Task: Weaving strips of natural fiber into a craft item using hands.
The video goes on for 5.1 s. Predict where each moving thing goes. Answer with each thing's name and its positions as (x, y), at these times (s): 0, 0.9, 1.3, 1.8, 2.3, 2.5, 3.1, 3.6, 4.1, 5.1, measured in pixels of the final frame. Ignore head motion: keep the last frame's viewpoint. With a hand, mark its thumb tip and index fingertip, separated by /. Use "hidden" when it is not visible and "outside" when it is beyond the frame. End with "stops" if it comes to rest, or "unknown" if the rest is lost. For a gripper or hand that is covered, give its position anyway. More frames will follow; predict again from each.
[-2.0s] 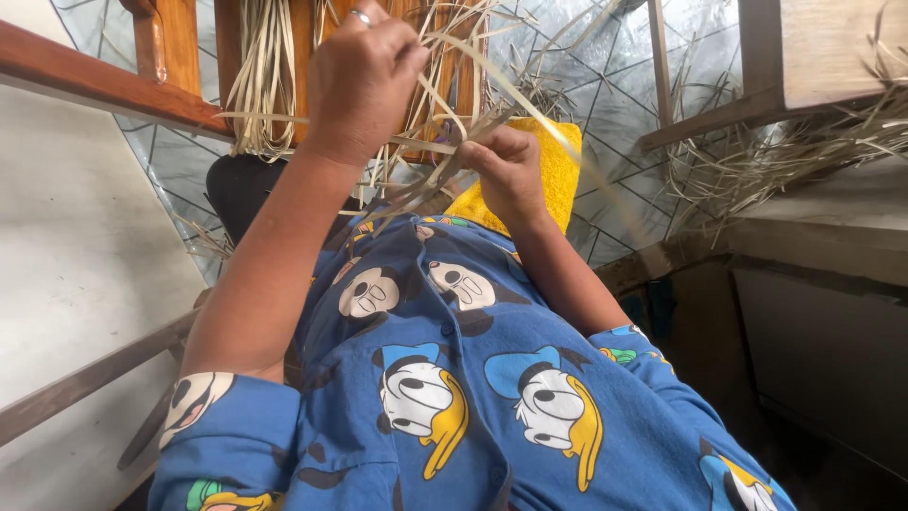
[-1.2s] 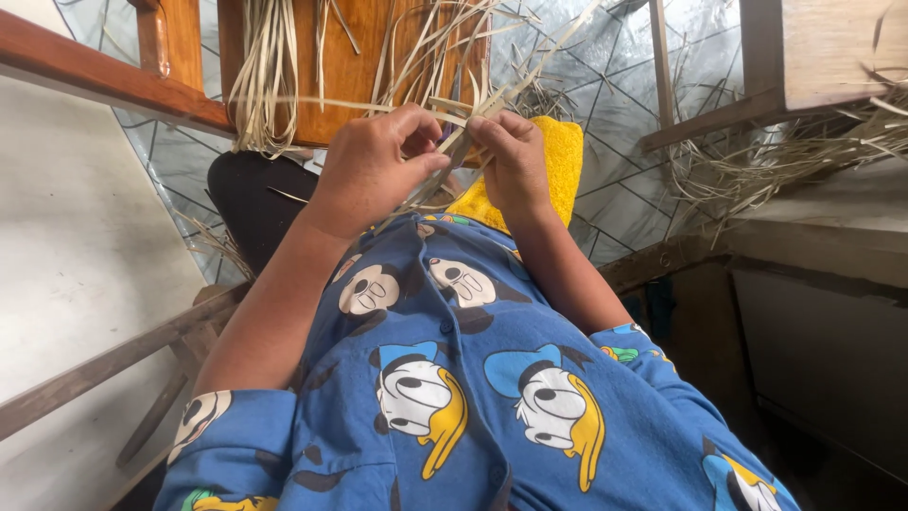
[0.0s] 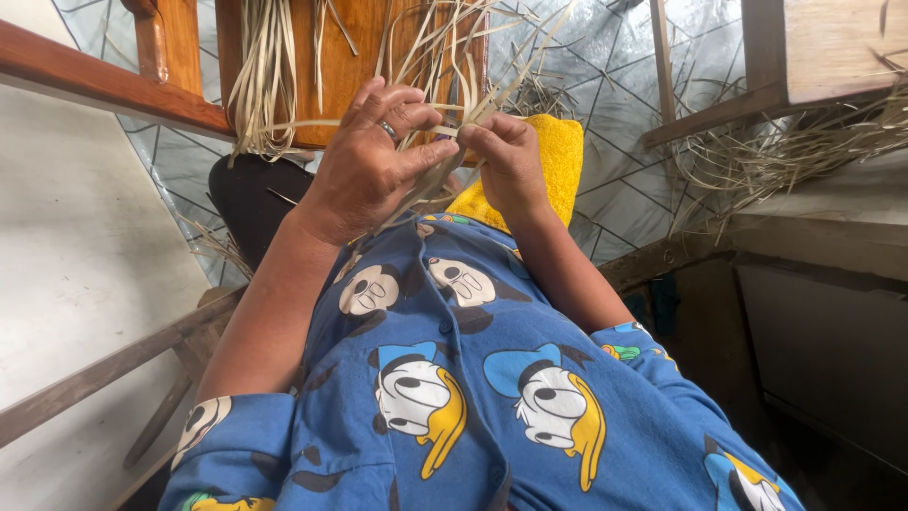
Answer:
partly woven bunch of fiber strips: (457, 133) (445, 139) (447, 138) (450, 134) (446, 128) (451, 131) (453, 139) (444, 151) (443, 166) (441, 178)
left hand: (435, 163)/(454, 147) (453, 95)/(451, 101) (463, 107)/(464, 99) (418, 166)/(473, 75) (448, 139)/(463, 65) (466, 132)/(468, 77) (451, 157)/(481, 84) (456, 146)/(479, 99) (464, 157)/(484, 119) (468, 173)/(474, 141)
right hand: (470, 134)/(471, 144) (453, 151)/(454, 153) (458, 147)/(451, 148) (468, 132)/(448, 107) (460, 126)/(457, 133) (457, 129)/(454, 137) (455, 130)/(445, 139) (449, 145)/(439, 152) (448, 150)/(439, 157) (433, 157)/(431, 167)

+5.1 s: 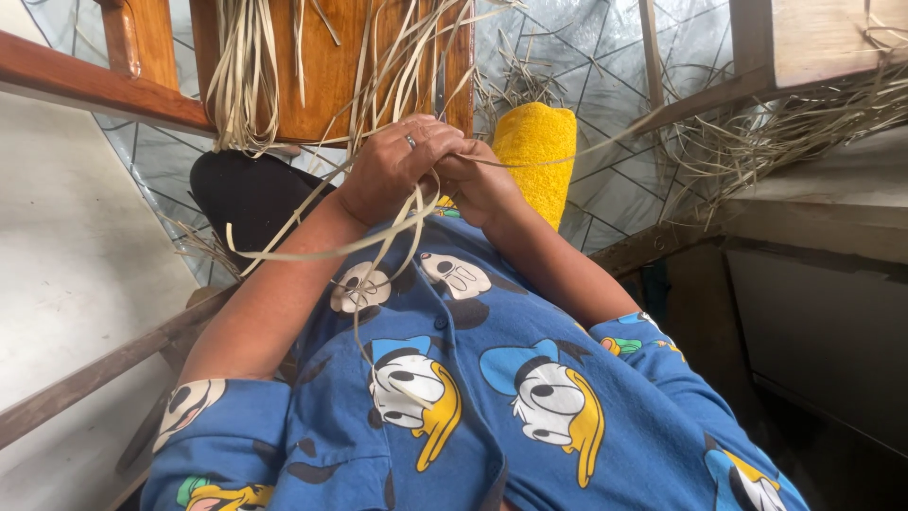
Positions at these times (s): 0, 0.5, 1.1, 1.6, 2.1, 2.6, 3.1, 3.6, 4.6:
partly woven bunch of fiber strips: (433, 173) (440, 183) (451, 177) (454, 150) (431, 122) (414, 106) (396, 143) (404, 149) (408, 146)
left hand: (460, 168)/(466, 136) (460, 180)/(463, 161) (461, 161)/(466, 158) (505, 140)/(488, 135) (474, 93)/(462, 75) (429, 103)/(441, 111) (357, 89)/(385, 121) (366, 91)/(391, 117) (364, 65)/(393, 96)
right hand: (424, 152)/(423, 162) (432, 168)/(433, 173) (435, 189)/(430, 179) (447, 135)/(446, 137) (428, 134)/(427, 143) (433, 122)/(441, 138) (432, 141)/(432, 152) (437, 136)/(432, 152) (448, 125)/(456, 130)

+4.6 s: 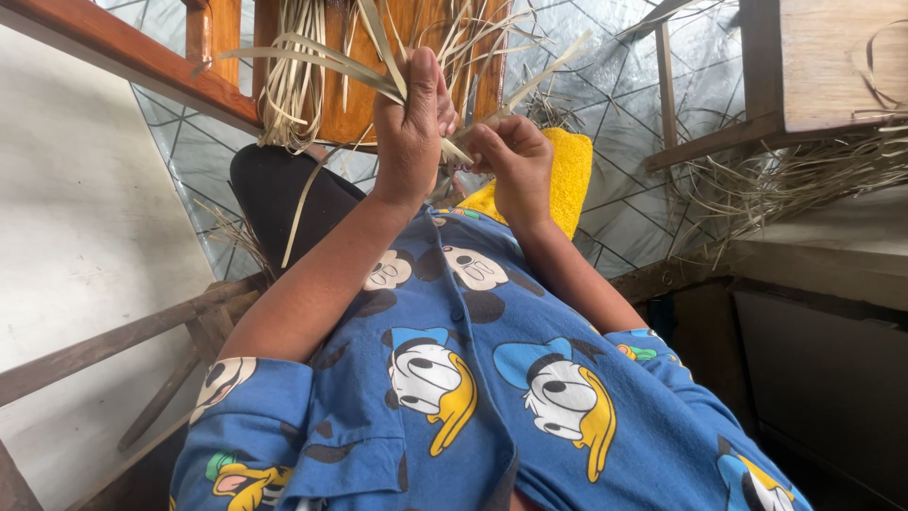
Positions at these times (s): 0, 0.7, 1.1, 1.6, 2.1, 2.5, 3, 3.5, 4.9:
partly woven bunch of fiber strips: (445, 145) (445, 146) (447, 145) (451, 150) (459, 145) (434, 156) (439, 130) (448, 148) (472, 157)
left hand: (421, 62)/(441, 95) (444, 54)/(460, 104) (435, 51)/(455, 87) (416, 48)/(455, 81) (395, 38)/(449, 80) (324, 24)/(414, 61) (418, 45)/(429, 23) (463, 84)/(480, 62) (457, 200)/(448, 191)
right hand: (481, 132)/(488, 137) (462, 151)/(466, 137) (471, 153)/(470, 144) (451, 215)/(476, 95) (451, 168)/(470, 116) (457, 203)/(446, 133) (448, 178)/(477, 170) (425, 191)/(449, 94) (441, 141)/(432, 129)

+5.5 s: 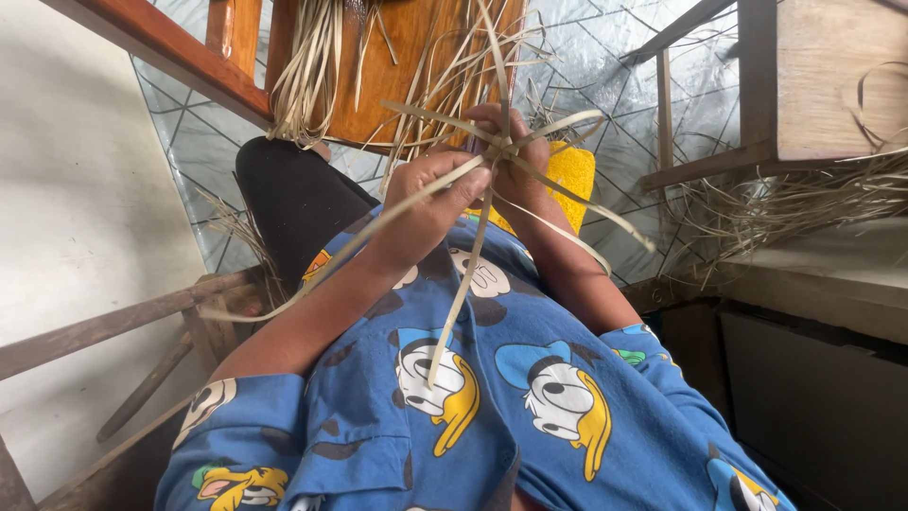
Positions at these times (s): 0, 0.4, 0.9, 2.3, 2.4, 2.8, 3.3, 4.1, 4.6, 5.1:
partly woven bunch of fiber strips: (499, 148) (502, 148) (507, 145) (470, 170) (465, 151) (488, 143) (474, 151) (481, 156) (486, 160) (488, 166)
left hand: (485, 174)/(486, 182) (483, 173)/(482, 180) (495, 156)/(496, 147) (503, 202)/(495, 58) (517, 160)/(475, 40) (515, 174)/(523, 146) (478, 23)/(495, 79) (455, 23)/(489, 69) (452, 37)/(486, 77) (465, 58)/(500, 101)
right hand: (468, 130)/(472, 112) (467, 139)/(459, 121) (478, 138)/(471, 126) (450, 194)/(450, 181) (456, 186)/(444, 172) (458, 166)/(465, 180) (482, 168)/(451, 156) (498, 166)/(486, 152) (494, 174)/(483, 161) (469, 194)/(473, 163)

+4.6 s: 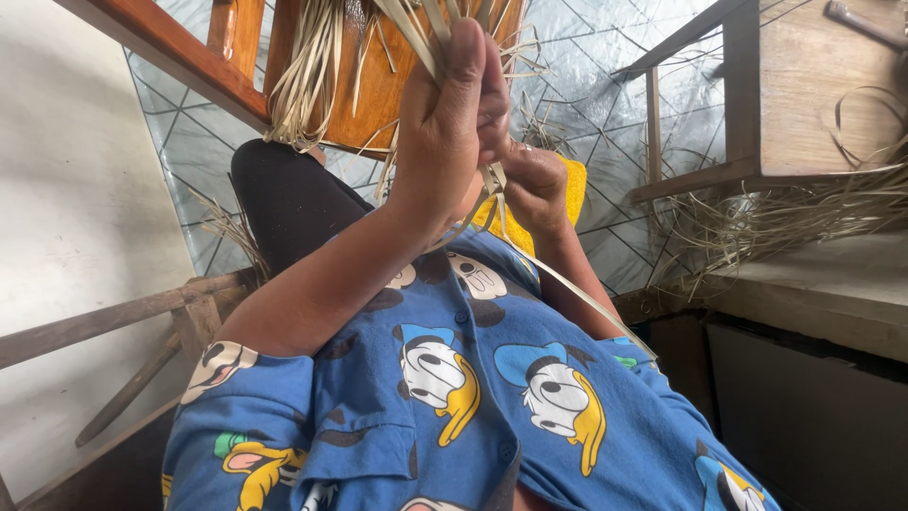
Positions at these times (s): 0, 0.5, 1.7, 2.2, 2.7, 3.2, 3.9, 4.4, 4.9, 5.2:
partly woven bunch of fiber strips: (490, 168) (492, 173) (472, 142) (459, 164) (469, 178) (468, 172) (461, 153) (468, 153) (462, 131) (488, 153)
left hand: (466, 48)/(494, 87) (479, 68)/(509, 110) (490, 90)/(500, 130) (409, 44)/(446, 94) (421, 70)/(456, 124) (412, 49)/(450, 91) (406, 31)/(435, 57) (403, 44)/(437, 52) (407, 30)/(438, 34) (535, 128)/(538, 82)
right hand: (495, 182)/(485, 169) (471, 200)/(475, 171) (474, 178)/(471, 179) (470, 185)/(458, 154) (493, 193)/(483, 172) (479, 180)/(499, 153) (480, 179)/(491, 170) (476, 188)/(492, 145) (472, 173)/(453, 158) (499, 164)/(494, 197)

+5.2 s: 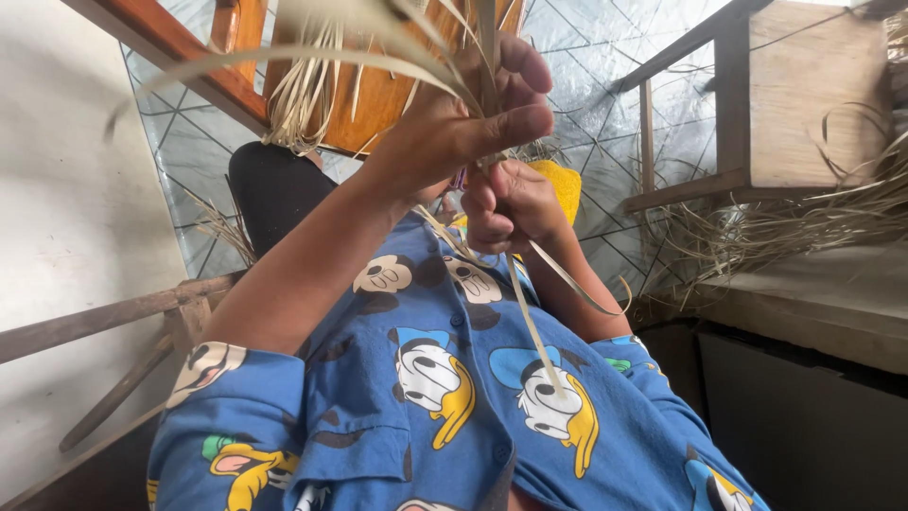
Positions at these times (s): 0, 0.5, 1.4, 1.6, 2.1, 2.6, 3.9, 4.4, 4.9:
partly woven bunch of fiber strips: (490, 153) (475, 137) (490, 166) (490, 160) (488, 166) (491, 155) (482, 144) (490, 147) (516, 156)
left hand: (540, 129)/(541, 84) outside/(375, 30) (479, 39)/(504, 73) (468, 35)/(491, 66) (475, 39)/(507, 68) (528, 67)/(531, 70) (483, 34)/(506, 42) (494, 43)/(520, 47) (558, 116)/(586, 132)
right hand: (500, 165)/(494, 198) (540, 199)/(542, 213) (503, 168)/(507, 171) (512, 167)/(514, 154) (496, 169)/(505, 178) (480, 185)/(486, 169) (473, 202)/(487, 171) (488, 184)/(502, 177) (471, 245)/(519, 117)

